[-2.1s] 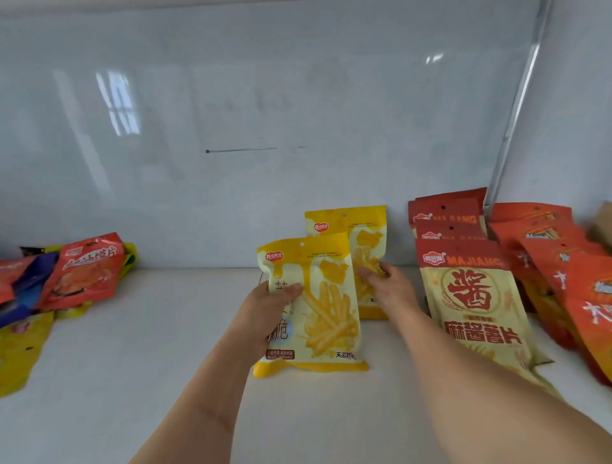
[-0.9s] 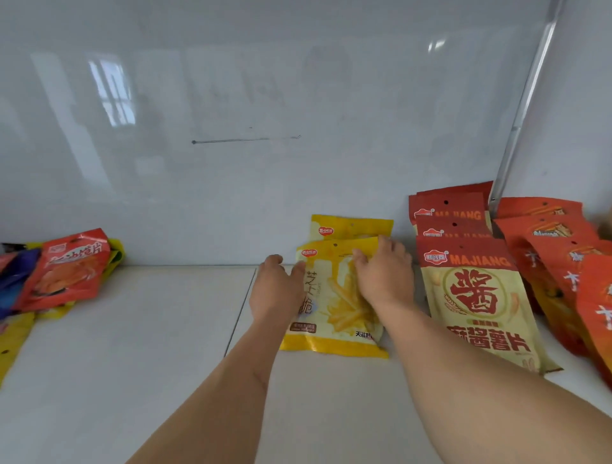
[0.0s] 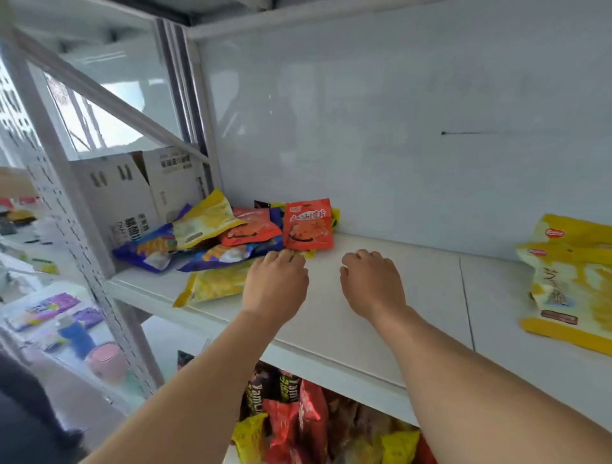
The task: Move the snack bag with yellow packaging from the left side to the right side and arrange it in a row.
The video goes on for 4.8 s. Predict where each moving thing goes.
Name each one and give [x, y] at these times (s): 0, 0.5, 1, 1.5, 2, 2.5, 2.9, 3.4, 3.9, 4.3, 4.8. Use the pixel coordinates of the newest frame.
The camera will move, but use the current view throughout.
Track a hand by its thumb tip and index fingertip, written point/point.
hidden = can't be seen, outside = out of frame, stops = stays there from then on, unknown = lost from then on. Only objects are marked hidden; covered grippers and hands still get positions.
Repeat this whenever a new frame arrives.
yellow cheese crisps bag: [218, 283] [218, 283] [218, 283] [218, 283] [318, 309] [319, 306] [332, 303] [393, 314] [561, 365] outside outside
yellow cheese crisps bag: [206, 220] [206, 220] [207, 221] [220, 228] [211, 232] [236, 228] [236, 231] [289, 250] [410, 293] [483, 293] [570, 322]
left hand: [299, 266]/[294, 267] [228, 215]/[228, 217] [200, 209]/[178, 229] [212, 235]/[192, 214] [204, 240]/[183, 209] [226, 237]/[216, 202] [231, 244]/[219, 213] [285, 253]/[279, 234] [410, 307]/[403, 294] [477, 291]/[461, 286] [549, 318]/[519, 308]
right hand: [347, 262]/[344, 260] [267, 222]/[270, 231] [252, 216]/[263, 229] [264, 260]/[292, 274] [263, 275]/[254, 293] [279, 259]/[273, 277] [294, 276]/[310, 287] [386, 294]/[392, 300] [605, 343]/[605, 348] outside outside

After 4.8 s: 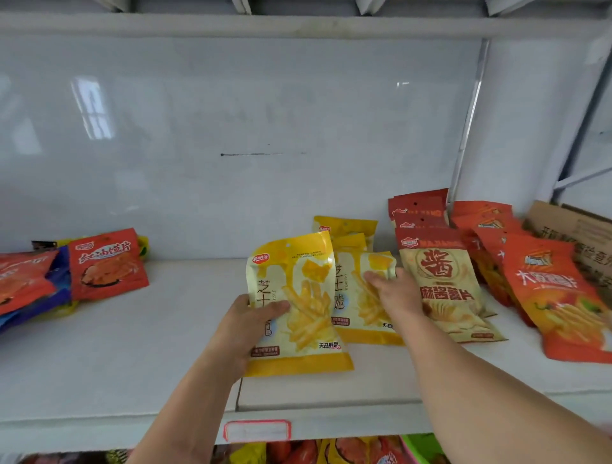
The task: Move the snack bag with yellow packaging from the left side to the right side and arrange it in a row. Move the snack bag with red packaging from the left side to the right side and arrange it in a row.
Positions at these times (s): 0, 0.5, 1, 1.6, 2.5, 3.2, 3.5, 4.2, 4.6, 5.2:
yellow cheese crisps bag: [365, 297] [330, 251] stops
yellow cheese crisps bag: [296, 304] [352, 310] [349, 300] [348, 306] [355, 302] stops
red snack bag: [107, 264] [107, 264] [107, 264] [107, 264] [107, 264] [106, 264] [113, 264] [125, 265] [187, 255] [264, 254]
red snack bag: [19, 287] [19, 287] [19, 287] [19, 287] [19, 287] [35, 291] [35, 295] [26, 288] [112, 277] [216, 292]
left hand: [290, 304]/[278, 301] [349, 312]/[333, 306] [346, 299]/[329, 294] [329, 291]/[292, 279] [87, 324]/[89, 316] [7, 275]/outside [14, 279]/outside outside [80, 270]/[49, 229] [197, 269]/[169, 249]
right hand: [361, 270]/[372, 274] [385, 249]/[383, 261] [359, 265]/[370, 261] [359, 256]/[385, 237] [134, 306]/[138, 297] [96, 255]/[128, 251] [94, 273]/[139, 263] [99, 276]/[113, 276] [159, 263]/[175, 263] [261, 259]/[264, 260]

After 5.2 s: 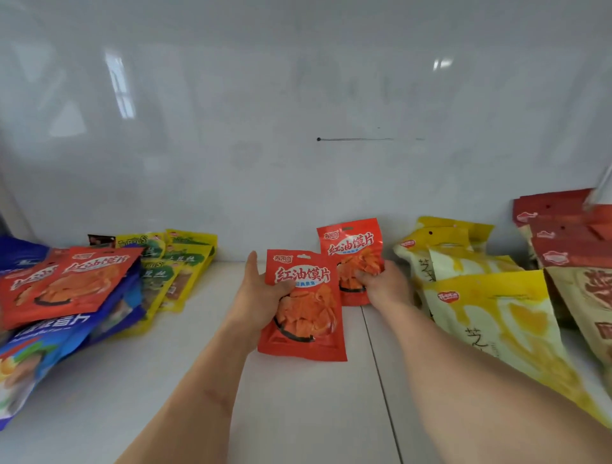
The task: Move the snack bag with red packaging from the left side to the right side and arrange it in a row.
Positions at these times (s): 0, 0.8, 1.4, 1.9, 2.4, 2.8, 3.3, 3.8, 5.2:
red snack bag: [352, 260] [341, 248] stops
red snack bag: [304, 306] [334, 297] [351, 296] [367, 292] stops
red snack bag: [81, 282] [81, 282] [81, 282] [81, 282] [81, 282] [81, 282] [104, 279] [139, 274] [263, 289]
red snack bag: [27, 285] [27, 285] [27, 285] [27, 285] [27, 285] [27, 285] [41, 276] [73, 273] [166, 268]
left hand: [293, 281]/[252, 253] [321, 274]/[314, 267] [338, 275]/[327, 265] [267, 272]/[264, 266] [102, 297]/[111, 287] outside [6, 292]/outside [41, 270]/[26, 262] [119, 252]/[132, 247]
right hand: [356, 268]/[360, 269] [383, 251]/[379, 267] [382, 255]/[378, 271] [324, 273]/[326, 267] [177, 300]/[182, 289] [73, 293]/[86, 302] [67, 269]/[113, 280] [82, 289]/[122, 285] [246, 313]/[261, 302]

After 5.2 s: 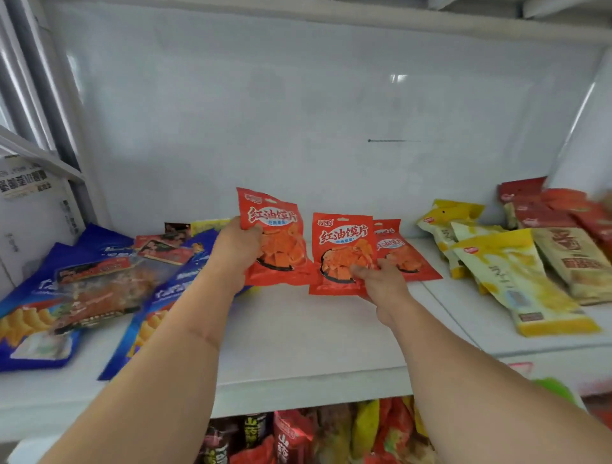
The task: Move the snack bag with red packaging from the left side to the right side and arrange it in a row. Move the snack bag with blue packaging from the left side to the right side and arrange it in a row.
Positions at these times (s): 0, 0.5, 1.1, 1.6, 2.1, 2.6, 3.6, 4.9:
red snack bag: [342, 254] [417, 265] [409, 257] [402, 250] stops
red snack bag: [274, 239] [361, 286] [386, 291] [406, 290] [405, 290] [423, 283] stops
blue potato chips bag: [158, 316] [158, 316] [158, 316] [158, 316] [158, 316] [158, 316] [193, 290] [215, 298]
blue potato chips bag: [230, 280] [230, 280] [230, 280] [230, 280] [230, 280] [231, 281] [232, 284] [271, 231]
left hand: [262, 222]/[264, 220] [347, 270]/[345, 267] [375, 272]/[367, 275] [410, 274]/[389, 277] [398, 273]/[378, 276] [297, 282]/[281, 272] [190, 287]/[141, 306] [221, 288]/[207, 295]
right hand: [348, 265]/[356, 258] [424, 274]/[431, 266] [421, 266]/[433, 263] [423, 256]/[429, 263] [420, 256]/[427, 249] [339, 277]/[332, 266] [220, 261]/[242, 250] [268, 250]/[274, 253]

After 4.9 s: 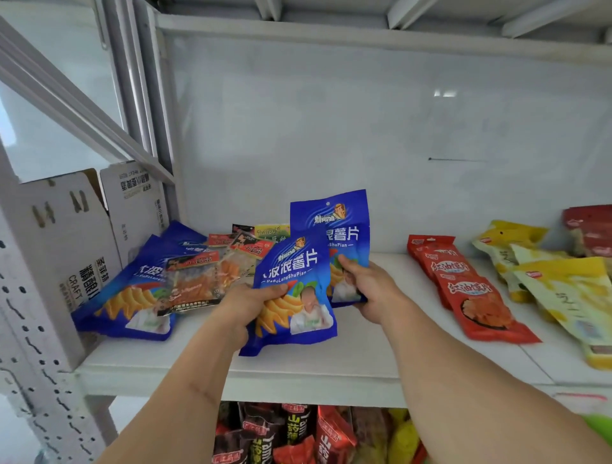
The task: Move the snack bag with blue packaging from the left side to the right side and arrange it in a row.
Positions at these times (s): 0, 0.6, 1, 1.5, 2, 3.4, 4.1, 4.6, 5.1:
blue potato chips bag: [290, 295] [356, 281] [356, 278] [380, 280] [387, 279] [391, 270] stops
blue potato chips bag: [337, 239] [402, 241] [387, 247] [383, 227] stops
blue potato chips bag: [129, 298] [129, 298] [129, 298] [129, 298] [129, 298] [129, 298] [166, 297] stops
left hand: [294, 286]/[277, 291] [352, 278]/[343, 273] [359, 270]/[340, 266] [379, 269]/[362, 262] [384, 270]/[363, 266] [165, 269]/[148, 259] [175, 276]/[132, 278] [169, 276]/[127, 273] [174, 273]/[141, 271]
right hand: [334, 256]/[337, 259] [403, 250]/[405, 251] [393, 254]/[399, 255] [411, 232]/[400, 255] [396, 245]/[403, 256] [190, 262]/[195, 259] [192, 238]/[199, 247] [209, 245]/[214, 238] [192, 236]/[194, 251]

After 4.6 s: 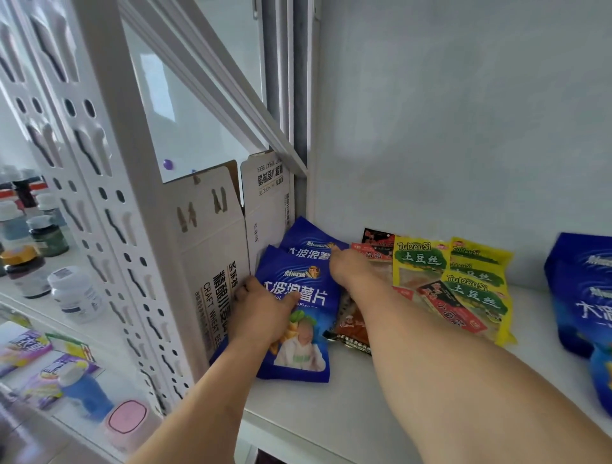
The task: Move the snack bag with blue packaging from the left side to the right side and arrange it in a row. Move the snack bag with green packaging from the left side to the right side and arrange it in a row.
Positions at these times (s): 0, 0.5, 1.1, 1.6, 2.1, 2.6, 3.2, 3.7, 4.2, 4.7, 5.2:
blue potato chips bag: [292, 316] [290, 317] [297, 322] [310, 314] [421, 354] outside outside outside outside outside outside
blue potato chips bag: [314, 244] [315, 236] [335, 231] [384, 215] [517, 277] outside outside outside stops
left hand: [295, 289]/[252, 276] [301, 289]/[266, 277] [305, 299]/[268, 295] [313, 291]/[300, 293] [407, 318]/[399, 317] [610, 412]/[590, 404] [611, 394]/[594, 383] outside outside/[606, 353] outside/[579, 324] [579, 365]/[532, 342]
right hand: [338, 255]/[342, 245] [321, 242]/[319, 258] [328, 239]/[329, 249] [383, 218]/[382, 230] [537, 268]/[544, 277] outside outside outside outside outside outside

